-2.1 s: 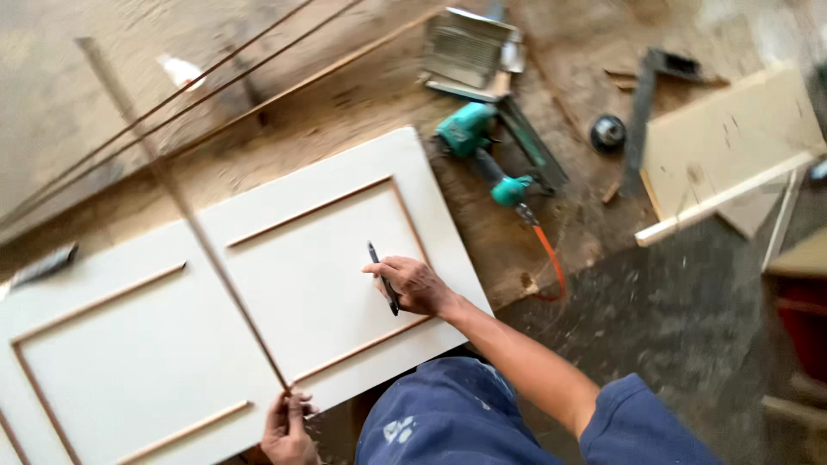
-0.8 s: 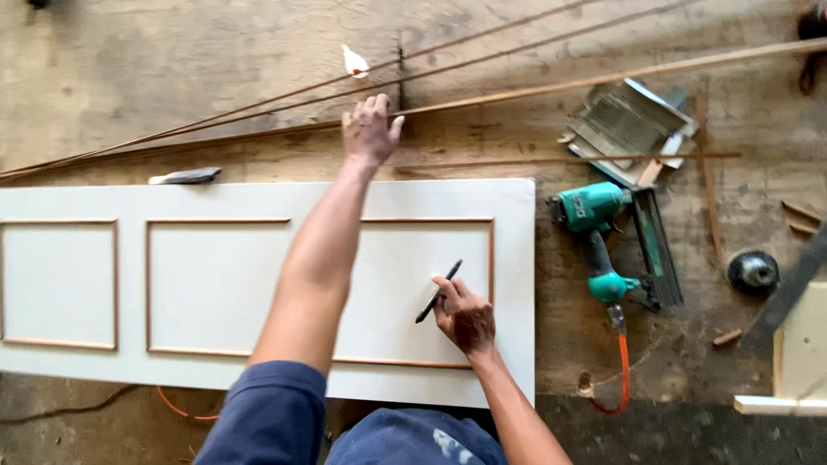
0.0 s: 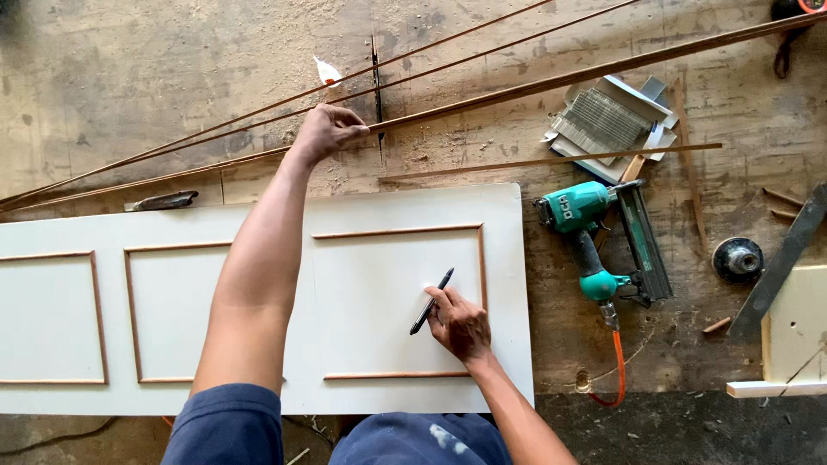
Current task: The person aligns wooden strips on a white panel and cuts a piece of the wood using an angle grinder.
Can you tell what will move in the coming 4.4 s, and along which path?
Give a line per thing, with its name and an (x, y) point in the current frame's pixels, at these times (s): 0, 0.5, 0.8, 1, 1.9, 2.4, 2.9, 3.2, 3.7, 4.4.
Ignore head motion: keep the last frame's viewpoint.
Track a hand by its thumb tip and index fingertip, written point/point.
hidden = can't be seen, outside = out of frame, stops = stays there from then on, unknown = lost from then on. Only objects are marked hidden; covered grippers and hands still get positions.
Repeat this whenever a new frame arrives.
long thin wooden strip: (407, 120) (409, 113) (409, 110) (411, 109) (418, 118) (430, 106) (474, 85) (465, 83) (430, 114) (368, 124)
left hand: (364, 134)/(366, 130) (368, 135)/(365, 127) (365, 135)/(361, 127) (362, 134)/(361, 124) (368, 140)/(366, 125) (360, 126)/(363, 123) (346, 127)/(349, 118) (313, 137)/(316, 130) (242, 185)/(240, 175) (259, 187)/(264, 171)

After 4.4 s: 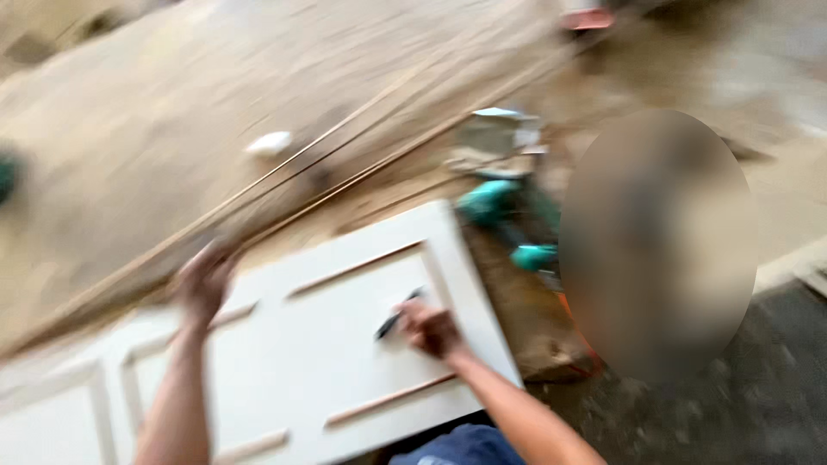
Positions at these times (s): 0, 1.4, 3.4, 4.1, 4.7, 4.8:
long thin wooden strip: (310, 194) (152, 259) hidden (585, 338) (698, 286) (711, 279)
left hand: (230, 263)/(232, 248) (238, 222)/(230, 228) unknown
right hand: (416, 325)/(399, 317) (407, 325)/(397, 310) outside outside outside outside

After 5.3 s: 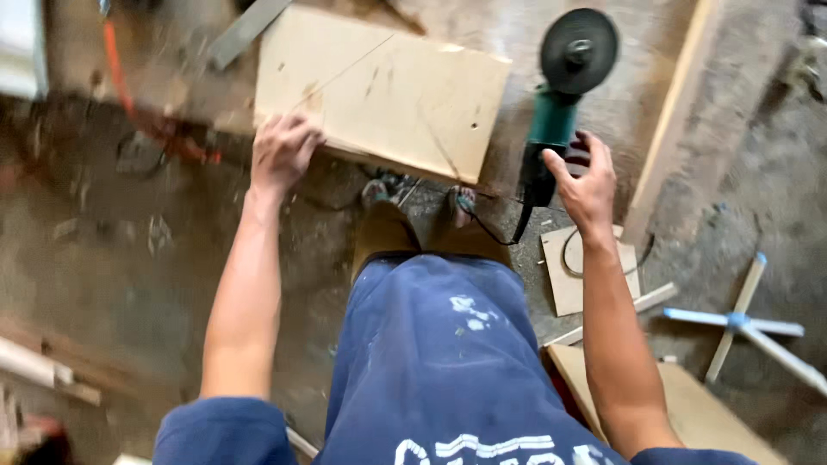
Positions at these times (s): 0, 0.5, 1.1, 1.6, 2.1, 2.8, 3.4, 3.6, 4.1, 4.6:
long thin wooden strip: (258, 129) (251, 117) (207, 115) (208, 110) (212, 111) (329, 138) stops
teal and black angle grinder: (556, 114) (556, 114) (555, 123) (555, 120) (559, 118) (557, 142) (594, 173) (610, 180) (632, 200) (633, 201)
left hand: (321, 137)/(319, 140) (342, 142)/(337, 137) (333, 145)/(327, 140) (347, 145)/(339, 139) (346, 142)/(337, 137) (541, 227)/(524, 221) (573, 270)/(562, 257) (578, 283)/(559, 252) (574, 297)/(567, 270) (576, 298)/(572, 250)
right hand: (548, 154)/(581, 133) (526, 144)/(563, 131) (524, 150)/(560, 137) (526, 150)/(562, 138) (526, 144)/(562, 134) (526, 165)/(531, 166) (586, 187)/(560, 177) (613, 194)/(576, 184) (663, 208)/(598, 189) (658, 211)/(599, 194)

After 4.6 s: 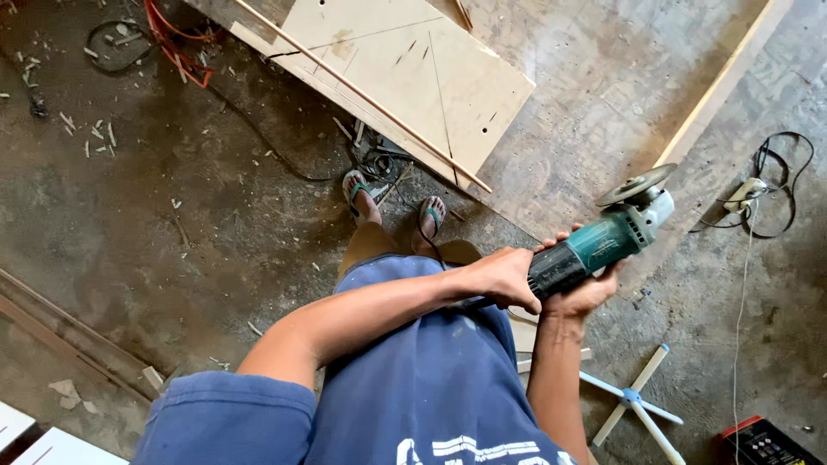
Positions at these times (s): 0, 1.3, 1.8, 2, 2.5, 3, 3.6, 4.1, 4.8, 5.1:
long thin wooden strip: (351, 87) (317, 78) (280, 36) (272, 34) (264, 32) (347, 91) (352, 103) (361, 108) (373, 115) (373, 118)
teal and black angle grinder: (602, 242) (593, 243) (598, 242) (600, 238) (594, 233) (586, 240) (597, 231) (597, 229) (599, 227) (589, 220)
left hand: (533, 308)/(538, 269) (397, 130)/(401, 126) (413, 134)/(403, 123) (412, 131)/(402, 122) (408, 129)/(397, 121) (398, 129)/(394, 114) (394, 132)/(389, 116) (390, 121)/(392, 119) (424, 149)/(421, 138) (417, 143)/(418, 138)
right hand: (620, 256)/(576, 226) (581, 250)/(564, 239) (585, 251)/(577, 233) (581, 243)/(574, 226) (581, 240)/(575, 223) (571, 252)/(551, 241) (577, 246)/(563, 236) (578, 247)/(564, 236) (580, 243)/(567, 234) (568, 240)/(560, 235)

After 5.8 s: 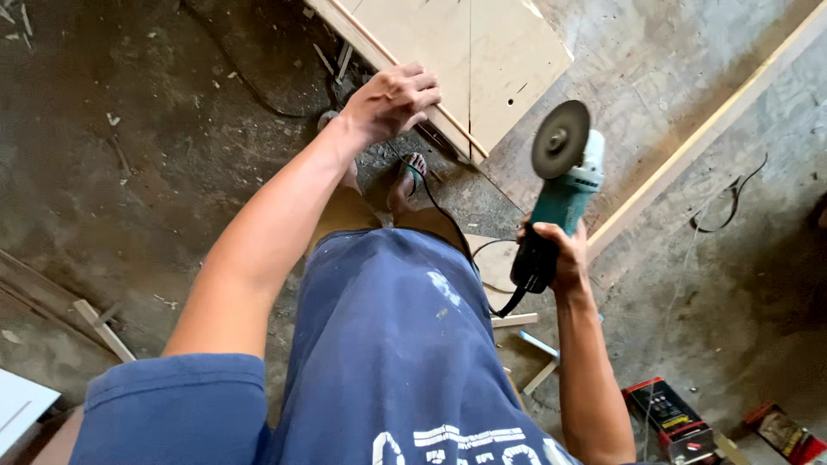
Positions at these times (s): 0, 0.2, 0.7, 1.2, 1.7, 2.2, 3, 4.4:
teal and black angle grinder: (560, 203) (538, 202) (513, 197) (514, 198) (514, 199) (512, 196) stops
left hand: (427, 115)/(428, 104) (429, 106)/(422, 106) (426, 97)/(423, 104) (427, 98)/(425, 105) (424, 98)/(424, 104) (428, 99)/(424, 105) (427, 98)/(423, 106) (421, 91)/(423, 102)
right hand: (537, 225)/(539, 214) (518, 226)/(520, 217) (495, 223)/(500, 213) (497, 223)/(505, 208) (495, 224)/(504, 209) (494, 222)/(501, 210) (494, 219)/(502, 206) (491, 215)/(502, 200)

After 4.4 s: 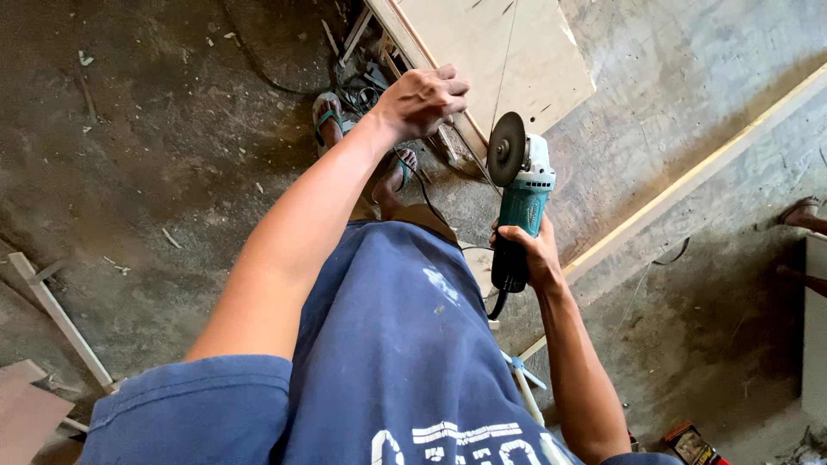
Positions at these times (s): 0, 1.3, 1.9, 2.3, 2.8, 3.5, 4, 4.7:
long thin wooden strip: (437, 68) (437, 67) (418, 39) outside stops
teal and black angle grinder: (522, 207) (520, 208) (577, 200) (591, 194) (604, 211) (635, 185) (636, 183) (613, 177)
left hand: (450, 96)/(450, 107) (453, 100)/(448, 109) (458, 137)/(470, 102) (555, 280)/(529, 268) (544, 287)/(531, 268) (497, 226)/(482, 224) (315, 201)/(314, 199) (318, 189)/(316, 183)
right hand: (502, 228)/(511, 214) (499, 229)/(510, 217) (555, 220)/(541, 205) (559, 204)/(541, 195) (615, 221)/(579, 198) (632, 210)/(613, 177) (630, 197)/(601, 183) (571, 191)/(590, 205)

